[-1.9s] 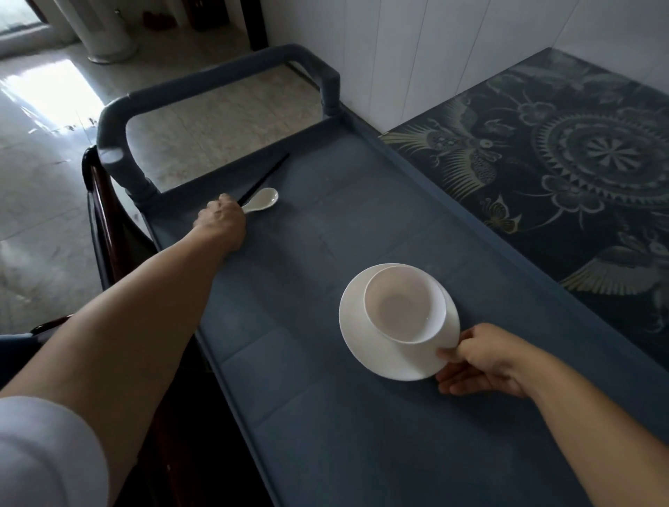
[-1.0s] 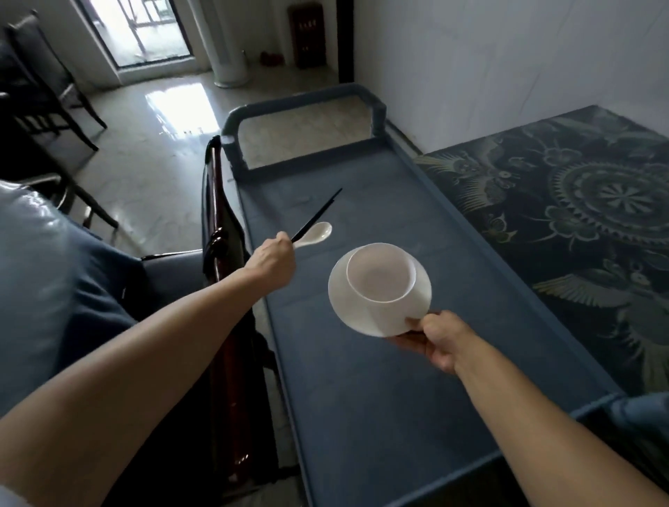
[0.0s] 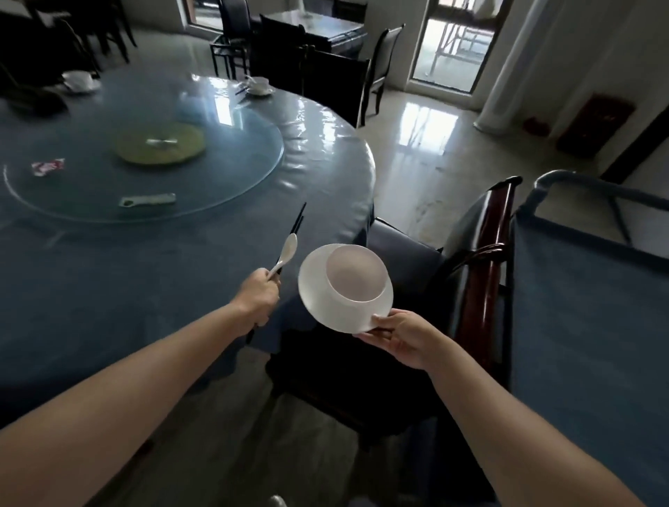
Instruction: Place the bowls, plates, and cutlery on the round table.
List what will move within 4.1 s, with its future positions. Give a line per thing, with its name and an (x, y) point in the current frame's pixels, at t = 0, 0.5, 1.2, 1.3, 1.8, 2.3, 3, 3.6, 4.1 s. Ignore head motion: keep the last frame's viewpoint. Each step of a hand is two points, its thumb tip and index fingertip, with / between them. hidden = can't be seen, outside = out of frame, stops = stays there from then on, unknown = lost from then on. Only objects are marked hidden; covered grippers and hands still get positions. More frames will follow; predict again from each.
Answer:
white bowl on white plate: (348, 284) (313, 254) (302, 235) (303, 233) (312, 235) (309, 217) stops
white ceramic spoon: (285, 254) (270, 224) (272, 216) (273, 212) (288, 215) (287, 202) (300, 200) stops
pair of black chopsticks: (282, 261) (262, 231) (262, 221) (264, 217) (279, 219) (276, 204) (292, 203) (286, 205) (287, 208)
left hand: (273, 277)/(277, 285) (270, 234)/(265, 248) (270, 227)/(269, 233) (272, 224)/(271, 229) (282, 229)/(280, 230) (281, 216)/(281, 220) (292, 216)/(300, 221) (285, 228)/(292, 233) (286, 230)/(293, 235)
right hand: (370, 323)/(362, 316) (333, 273)/(327, 270) (322, 232)/(315, 230) (323, 230)/(316, 228) (333, 228)/(330, 231) (327, 194)/(327, 200) (287, 209)/(289, 218) (284, 202)/(282, 208) (283, 207)/(282, 213)

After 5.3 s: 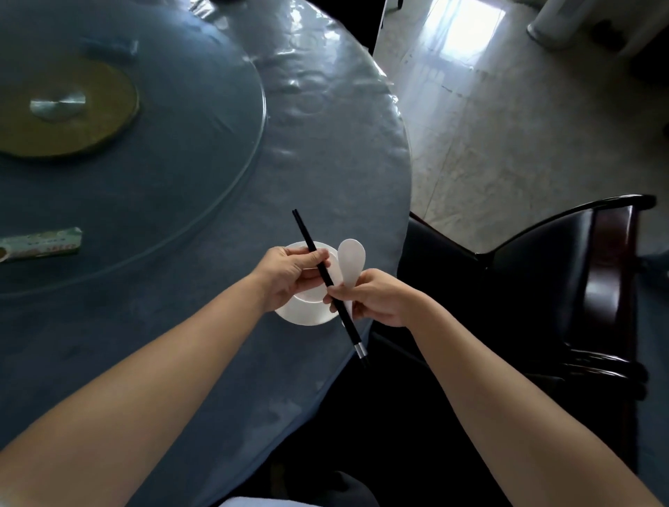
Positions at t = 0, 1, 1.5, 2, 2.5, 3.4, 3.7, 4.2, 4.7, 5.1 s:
white ceramic spoon: (351, 264) (361, 249) (365, 246) (374, 231) (372, 244) (311, 251) (313, 258) (320, 280) (324, 290) (319, 290)
pair of black chopsticks: (329, 285) (324, 252) (321, 251) (326, 253) (324, 255) (312, 250) stops
left hand: (326, 254)/(330, 256) (297, 232)/(292, 234) (295, 232)/(291, 238) (300, 239)/(317, 228) (298, 241)/(308, 240) (305, 241)/(319, 244) (284, 266)/(296, 261) (282, 287)/(281, 280) (287, 296)/(287, 282) (282, 319)/(285, 302)
right hand: (326, 292)/(327, 299) (354, 267)/(359, 275) (354, 263)/(365, 274) (372, 244)/(373, 260) (371, 251)/(370, 273) (327, 246)/(333, 251) (333, 243)/(337, 242) (336, 270)/(344, 270) (339, 290)/(349, 288) (340, 304)/(345, 294)

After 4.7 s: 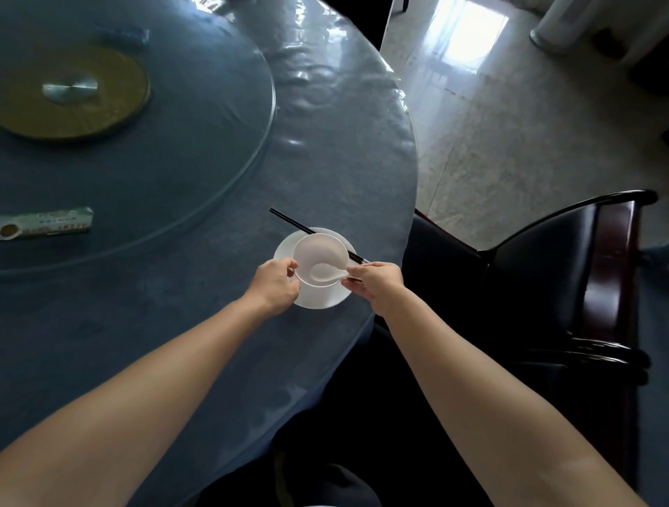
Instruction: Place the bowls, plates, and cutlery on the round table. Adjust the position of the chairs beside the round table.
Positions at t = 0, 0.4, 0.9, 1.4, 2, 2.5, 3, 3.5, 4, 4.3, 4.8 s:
left hand: (296, 278)/(296, 265) (291, 298)/(294, 282) (279, 339)/(280, 341) outside outside outside unknown
right hand: (346, 273)/(357, 271) (348, 286)/(352, 278) (389, 319)/(387, 323) outside/(273, 499) outside outside outside unknown

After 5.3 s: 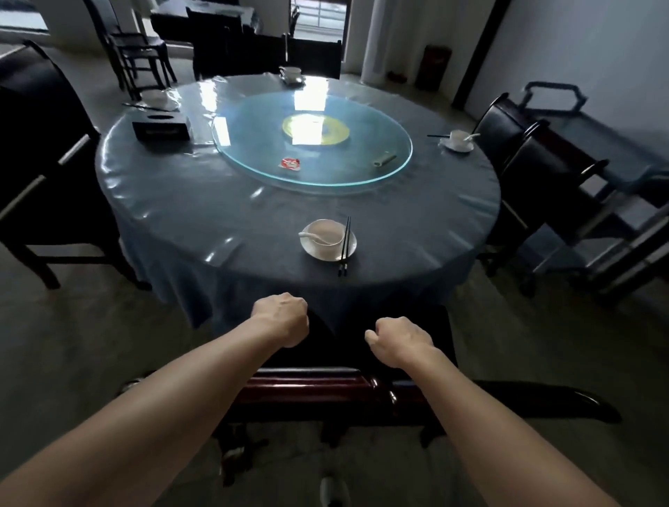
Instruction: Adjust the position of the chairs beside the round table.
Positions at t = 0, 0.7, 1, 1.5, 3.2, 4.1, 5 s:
left hand: (299, 311)/(295, 322) (314, 263)/(313, 269) (303, 255)/(302, 260) (298, 251)/(298, 255) (323, 257)/(323, 250) (319, 260)/(320, 248) unknown
right hand: (371, 328)/(381, 342) (372, 257)/(370, 261) (366, 255)/(363, 257) (363, 257)/(360, 259) (340, 260)/(347, 259) (334, 258)/(343, 255) (339, 253)/(345, 266)

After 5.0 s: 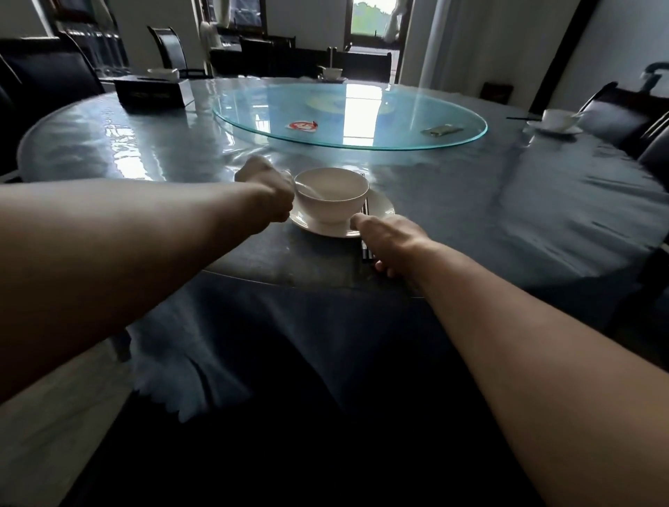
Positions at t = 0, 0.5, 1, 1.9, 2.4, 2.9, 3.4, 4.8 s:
pair of black chopsticks: (367, 225) (366, 222) (366, 220) (377, 209) stops

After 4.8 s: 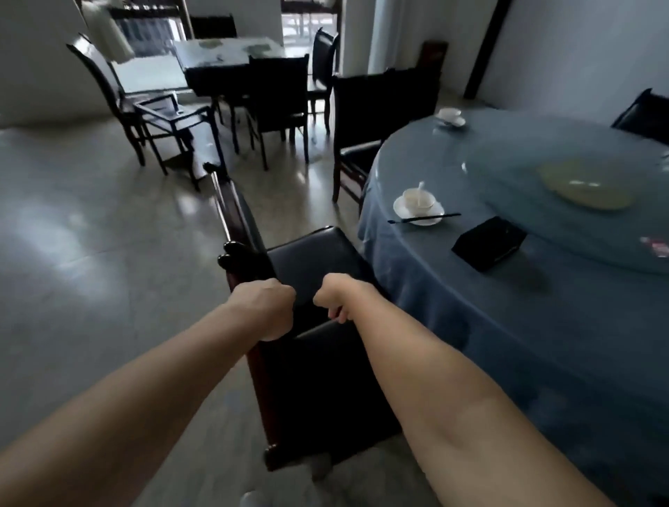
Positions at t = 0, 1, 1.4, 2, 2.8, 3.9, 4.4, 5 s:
left hand: (280, 308)/(282, 311) (282, 194)/(287, 199) (361, 179)/(364, 182) (408, 190)/(407, 194) (408, 192)/(399, 197) (414, 175)/(417, 175) (420, 187)/(425, 190) (418, 185)/(419, 189)
right hand: (321, 300)/(328, 305) (310, 217)/(306, 225) (383, 201)/(380, 208) (425, 226)/(416, 230) (409, 213)/(407, 224) (417, 220)/(410, 224) stops

